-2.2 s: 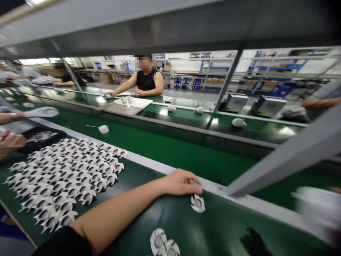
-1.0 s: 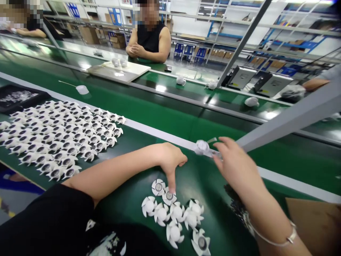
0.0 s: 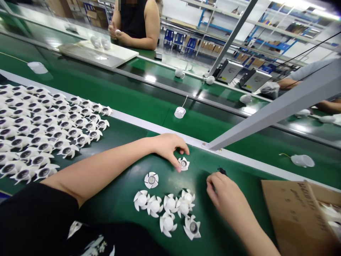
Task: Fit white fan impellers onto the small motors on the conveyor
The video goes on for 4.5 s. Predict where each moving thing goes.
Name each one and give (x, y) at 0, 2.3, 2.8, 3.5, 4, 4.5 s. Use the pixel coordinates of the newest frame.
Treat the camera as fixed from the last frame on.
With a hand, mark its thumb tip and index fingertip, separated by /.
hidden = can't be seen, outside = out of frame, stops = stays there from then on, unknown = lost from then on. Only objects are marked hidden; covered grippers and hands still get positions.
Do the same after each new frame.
white fan impeller: (183, 164) (185, 158) hidden hidden hidden hidden
white fan impeller: (151, 180) (151, 180) (151, 180) (151, 180) (181, 170) (187, 166)
small white motor with wire: (303, 161) (235, 149) (190, 156) (189, 167) (150, 108) (150, 108)
left hand: (180, 170)/(188, 156) (187, 164)/(193, 153) (192, 157)/(192, 150) (188, 161)/(186, 149) (181, 176)/(185, 164) (186, 172)/(189, 160)
right hand: (209, 182)/(208, 185) (235, 159)/(239, 148) (191, 164)/(189, 158) (187, 172)/(187, 166) (216, 177)/(212, 183) (217, 186)/(216, 193)

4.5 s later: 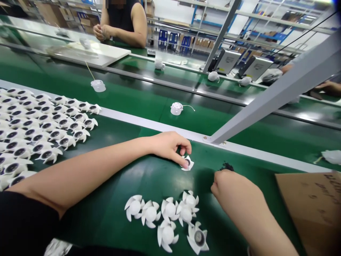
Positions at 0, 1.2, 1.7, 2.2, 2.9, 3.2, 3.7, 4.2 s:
white fan impeller: (187, 164) (188, 162) (188, 163) (187, 163) (181, 149) (180, 147) hidden hidden
small white motor with wire: (331, 156) (331, 156) (300, 145) (258, 148) (185, 153) (182, 146) (178, 145) (190, 143)
left hand: (186, 171)/(189, 157) (184, 173)/(195, 159) (183, 174)/(194, 160) (182, 173)/(194, 160) (178, 159)/(186, 146) (179, 160)/(188, 139) (182, 151)/(186, 134) (192, 143)/(181, 137)
right hand: (224, 185)/(223, 193) (234, 152)/(231, 154) (260, 130)/(266, 134) unknown

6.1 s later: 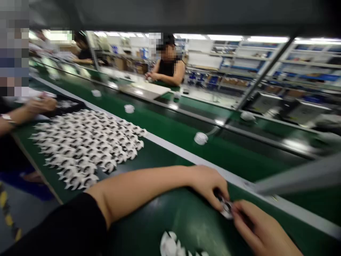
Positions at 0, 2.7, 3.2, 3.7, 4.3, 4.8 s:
small white motor with wire: hidden hidden hidden (321, 191) outside (238, 207)

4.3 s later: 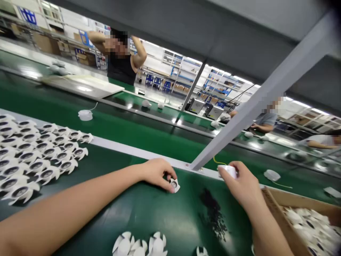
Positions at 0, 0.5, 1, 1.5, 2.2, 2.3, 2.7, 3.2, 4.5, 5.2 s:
white fan impeller: (201, 252) (201, 252) (201, 252) (201, 252) (175, 202) (176, 205) (176, 204) (175, 206) (178, 198) hidden
white fan impeller: hidden outside outside outside (162, 216) stops
small white motor with wire: (228, 171) (175, 183) (174, 185) (167, 151) stops
small white motor with wire: (272, 175) (272, 175) (272, 175) (272, 175) (272, 175) (272, 175) (272, 175) (272, 175) hidden (172, 192)
left hand: (173, 191)/(176, 179) (177, 179)/(177, 173) (177, 182)/(175, 172) (182, 190)/(186, 165) (174, 226)/(186, 208) (176, 221)/(186, 207) (176, 215)/(185, 203) (172, 213)/(178, 207) (176, 202)/(182, 186) (179, 190)/(178, 180)
right hand: (215, 167)/(221, 166) (178, 189)/(174, 184) (178, 191)/(173, 186) (200, 205)/(202, 184) (207, 221)/(204, 219) (207, 217)/(204, 218) (198, 210)/(200, 220) (177, 205)/(177, 209) unknown

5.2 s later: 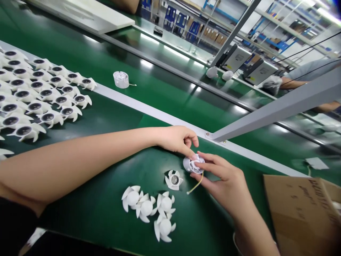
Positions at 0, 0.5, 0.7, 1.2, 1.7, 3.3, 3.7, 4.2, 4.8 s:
white fan impeller: (174, 180) (177, 182) (182, 176) (187, 174) (186, 174) (192, 165) hidden hidden hidden
small white motor with wire: (194, 164) (85, 41) stops
small white motor with wire: (317, 164) (317, 164) (317, 164) (317, 164) (317, 164) hidden (190, 163) (195, 167) (187, 156)
left hand: (198, 160)/(196, 148) (179, 183)/(185, 169) (184, 178)/(188, 165) (179, 181)/(190, 174) (181, 177)/(188, 174) (192, 174)/(193, 156) (193, 164)/(188, 156) (197, 161)/(188, 153) (199, 139)/(189, 135)
right hand: (195, 174)/(193, 167) (221, 179)/(220, 184) (218, 184)/(216, 190) (205, 176)/(205, 181) (191, 174)/(190, 178) unknown

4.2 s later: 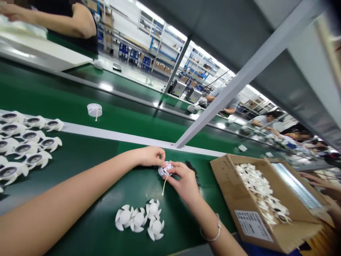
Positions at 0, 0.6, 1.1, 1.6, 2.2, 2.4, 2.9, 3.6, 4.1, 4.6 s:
white fan impeller: (156, 228) (156, 228) (156, 228) (162, 223) (164, 171) (164, 170) (162, 165) stops
small white motor with wire: (165, 170) (159, 165) (154, 117) stops
small white motor with wire: (242, 148) (242, 148) (242, 148) (242, 148) (242, 148) (242, 148) (242, 148) (242, 148) (242, 148) (213, 154)
left hand: (167, 167)/(161, 164) (165, 151)/(159, 150) (164, 145)/(160, 144) (161, 240)/(169, 227) (165, 180)/(171, 170) (164, 178)/(170, 170) (168, 156)/(160, 162) (162, 171)/(162, 165) (162, 169)/(166, 162) (164, 174)/(167, 161)
right hand: (164, 176)/(165, 173) (158, 169)/(160, 163) (168, 148)/(166, 140) (193, 161)/(193, 165) (190, 159)/(187, 163) (189, 159)/(187, 164) (186, 157)/(185, 161) (163, 164)/(163, 165) (168, 165)/(166, 167) unknown

